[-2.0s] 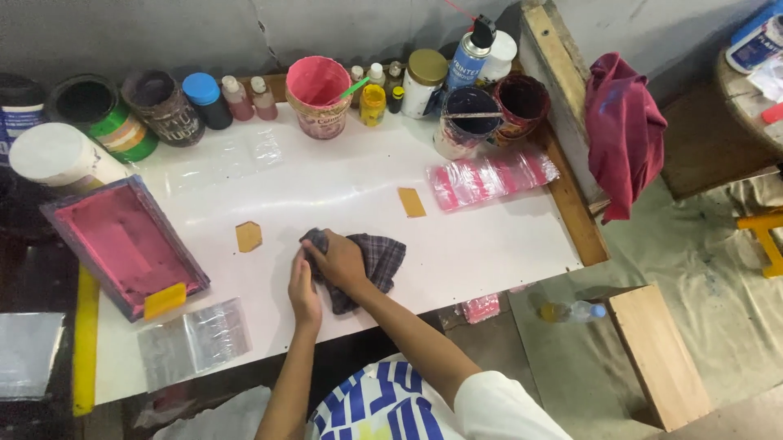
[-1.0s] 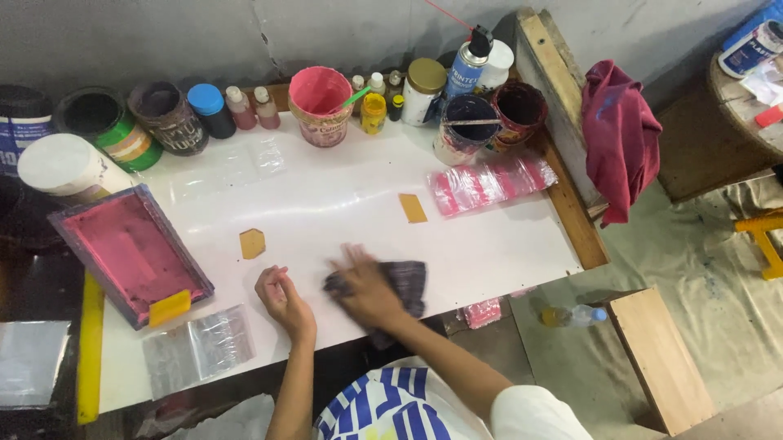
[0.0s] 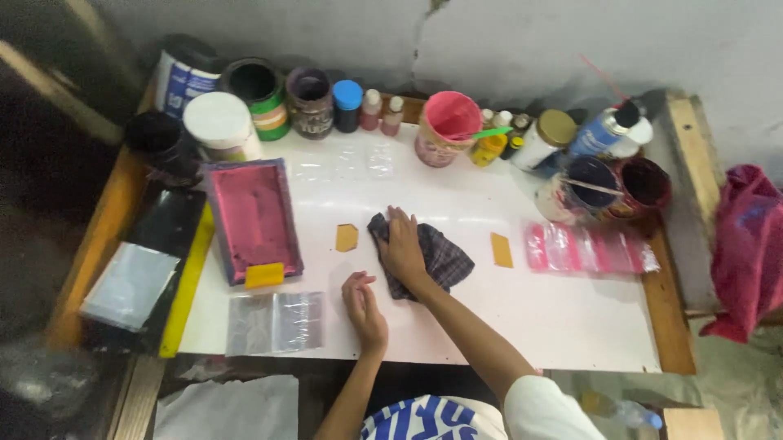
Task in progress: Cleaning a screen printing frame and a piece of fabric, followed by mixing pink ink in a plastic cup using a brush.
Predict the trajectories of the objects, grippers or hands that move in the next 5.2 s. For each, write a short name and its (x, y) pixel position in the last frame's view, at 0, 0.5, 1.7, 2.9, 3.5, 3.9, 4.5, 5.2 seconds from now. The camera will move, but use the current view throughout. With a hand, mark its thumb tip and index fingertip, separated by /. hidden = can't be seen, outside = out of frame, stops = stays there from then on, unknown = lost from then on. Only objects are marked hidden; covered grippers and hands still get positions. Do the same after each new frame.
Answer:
dark plaid cloth: (423, 257) (371, 224) (372, 245) (477, 227) (492, 321) (604, 321) stops
left hand: (362, 284)/(373, 280) (361, 291)/(356, 278) (371, 288)/(371, 281) (375, 283)/(375, 276) (388, 281)/(384, 274) (392, 282)/(391, 275) (434, 285)/(420, 258) (458, 168)/(409, 141)
right hand: (380, 238)/(386, 221) (324, 214)/(315, 201) (320, 241)/(309, 222) (447, 187)/(464, 172) (453, 315)/(450, 283) (565, 310)/(572, 276) (437, 279)/(442, 254) (440, 177)/(455, 155)

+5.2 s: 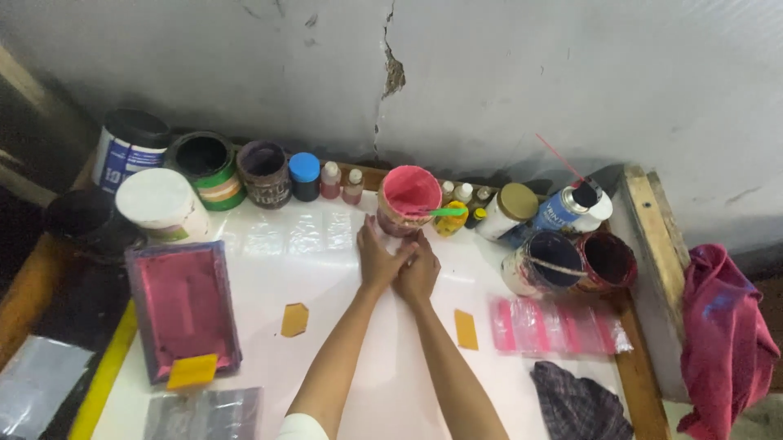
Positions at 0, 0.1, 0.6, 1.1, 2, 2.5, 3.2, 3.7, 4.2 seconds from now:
plastic cup of pink ink: (407, 200) (407, 199) (403, 234) (401, 342) (402, 351) (398, 348) (408, 357) (398, 352) (394, 350)
green-handled mixing spatula: (439, 213) (438, 211) (439, 249) (439, 390) (429, 402) (409, 426) (418, 426) (435, 379) (445, 388)
left hand: (418, 246)/(368, 216) (425, 247)/(371, 204) (426, 268)/(374, 224) (418, 364)/(382, 311) (413, 368)/(382, 320) (411, 363)/(379, 318) (423, 376)/(387, 328) (413, 371)/(388, 319) (416, 380)/(383, 316)
right hand: (401, 253)/(418, 229) (406, 249)/(412, 229) (406, 287)/(408, 261) (406, 368)/(447, 324) (433, 402)/(428, 380) (412, 421)/(404, 405) (415, 414)/(412, 404) (455, 366)/(445, 365) (472, 378)/(461, 370)

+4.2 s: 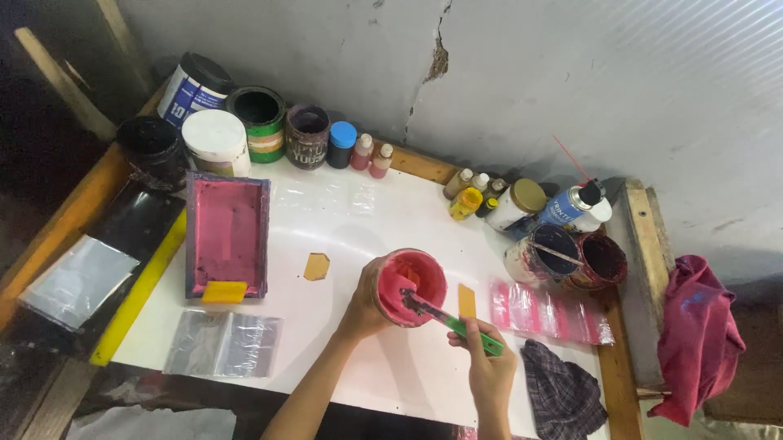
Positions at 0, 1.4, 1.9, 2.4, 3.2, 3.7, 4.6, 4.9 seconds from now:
plastic cup of pink ink: (409, 287) (417, 313) (417, 309) (416, 309) (410, 303) stops
green-handled mixing spatula: (450, 321) (414, 306) (437, 292) (439, 316) (421, 346) (438, 346) (435, 335) (443, 329)
left hand: (422, 320)/(401, 259) (420, 355)/(418, 281) (418, 352)/(410, 277) (423, 349)/(414, 277) (421, 323)/(406, 274) (428, 324)/(413, 274) (412, 323)/(394, 277) (422, 329)/(409, 276)
right hand: (472, 322)/(462, 318) (413, 307)/(401, 309) (431, 295)/(427, 292) (439, 325)/(425, 318) (427, 360)/(416, 359) (437, 363)/(431, 354) (438, 334)/(430, 330) (461, 329)/(446, 328)

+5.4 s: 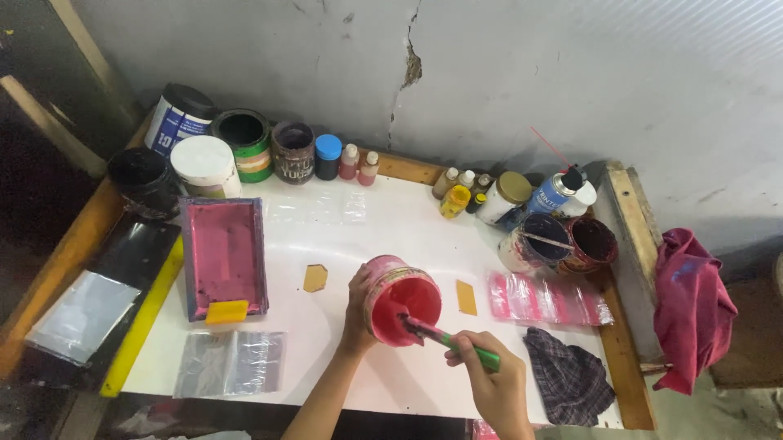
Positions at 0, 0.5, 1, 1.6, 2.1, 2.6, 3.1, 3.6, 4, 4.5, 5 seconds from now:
green-handled mixing spatula: (448, 341) (450, 328) (448, 332) (429, 333) (408, 339) (397, 340) (406, 335) (420, 327) (424, 337) (430, 326) (431, 329)
left hand: (412, 318)/(384, 276) (408, 308)/(369, 283) (399, 301)/(366, 280) (405, 312)/(371, 282) (412, 315)/(384, 276) (410, 318)/(394, 276) (416, 320)/(405, 281) (419, 338)/(403, 280) (424, 330)/(416, 284) (429, 333)/(416, 282) (416, 320)/(385, 282)
right hand: (464, 341)/(451, 340) (455, 345)/(450, 337) (462, 338)/(455, 330) (430, 340)/(423, 330) (401, 348)/(395, 336) (392, 352)/(387, 345) (420, 359)/(397, 351) (440, 352)/(413, 345) (431, 358)/(415, 350) (433, 343)/(423, 329) (433, 348)/(423, 336)

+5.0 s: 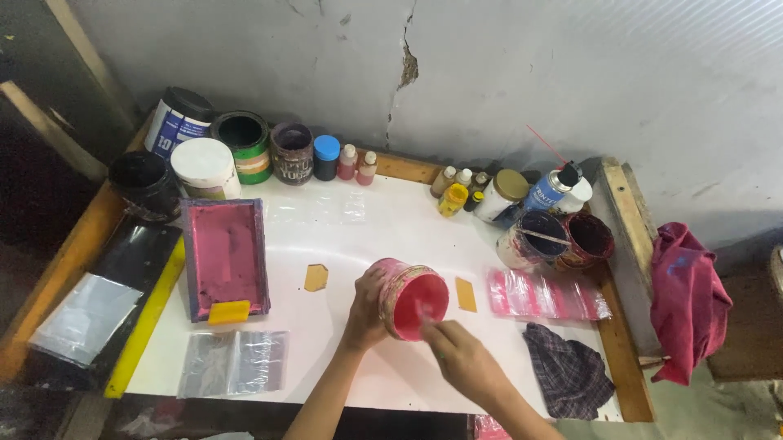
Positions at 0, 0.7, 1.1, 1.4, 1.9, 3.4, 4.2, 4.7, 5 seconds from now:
plastic cup of pink ink: (410, 299) (410, 302) (396, 285) (398, 293) (400, 299) (394, 297) (395, 294) (412, 309) (425, 317)
green-handled mixing spatula: (431, 325) (442, 314) (453, 315) (451, 331) (452, 332) (430, 348) (426, 332) (461, 321) (459, 297)
left hand: (416, 317)/(385, 280) (425, 323)/(407, 275) (417, 313)/(378, 260) (422, 332)/(392, 264) (417, 305)/(400, 269) (403, 312)/(369, 277) (403, 304)/(366, 282) (429, 333)/(416, 281) (431, 353)/(432, 298)
right hand: (433, 344)/(423, 332) (460, 310)/(447, 308) (482, 319)/(469, 313) (473, 330)/(462, 324) (465, 337)/(459, 328) (442, 353)/(434, 347) (443, 335)/(433, 330) (470, 318)/(468, 311) (455, 288)/(454, 288)

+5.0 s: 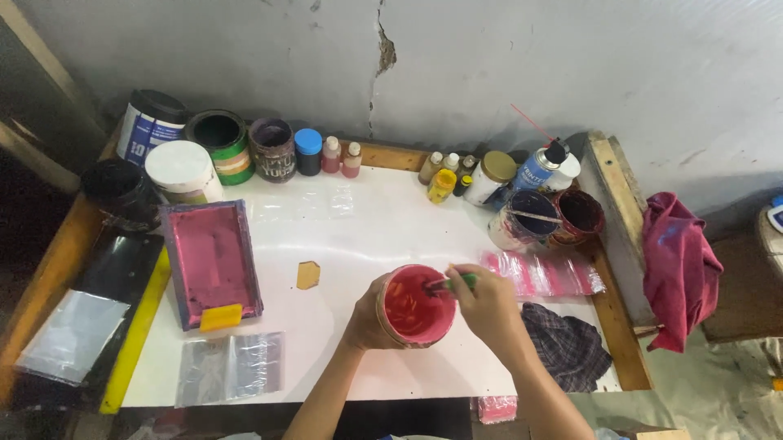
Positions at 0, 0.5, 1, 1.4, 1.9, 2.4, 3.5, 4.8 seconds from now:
plastic cup of pink ink: (416, 307) (412, 311) (388, 284) (393, 290) (388, 286) (378, 281) (384, 279) (366, 276)
green-handled mixing spatula: (450, 284) (404, 280) (408, 292) (401, 294) (435, 291) (397, 332) (409, 302) (413, 320)
left hand: (425, 342)/(422, 288) (421, 348)/(401, 277) (410, 313)/(367, 259) (407, 307)/(374, 267) (394, 294)/(362, 271) (401, 303)/(349, 277) (400, 294)/(358, 266) (388, 291)/(338, 261)
right hand: (446, 275)/(445, 275) (402, 281)/(394, 278) (419, 309)/(405, 295) (425, 325)/(401, 310) (440, 308)/(434, 289) (399, 348)/(395, 331) (421, 336)/(407, 319) (440, 328)/(428, 321)

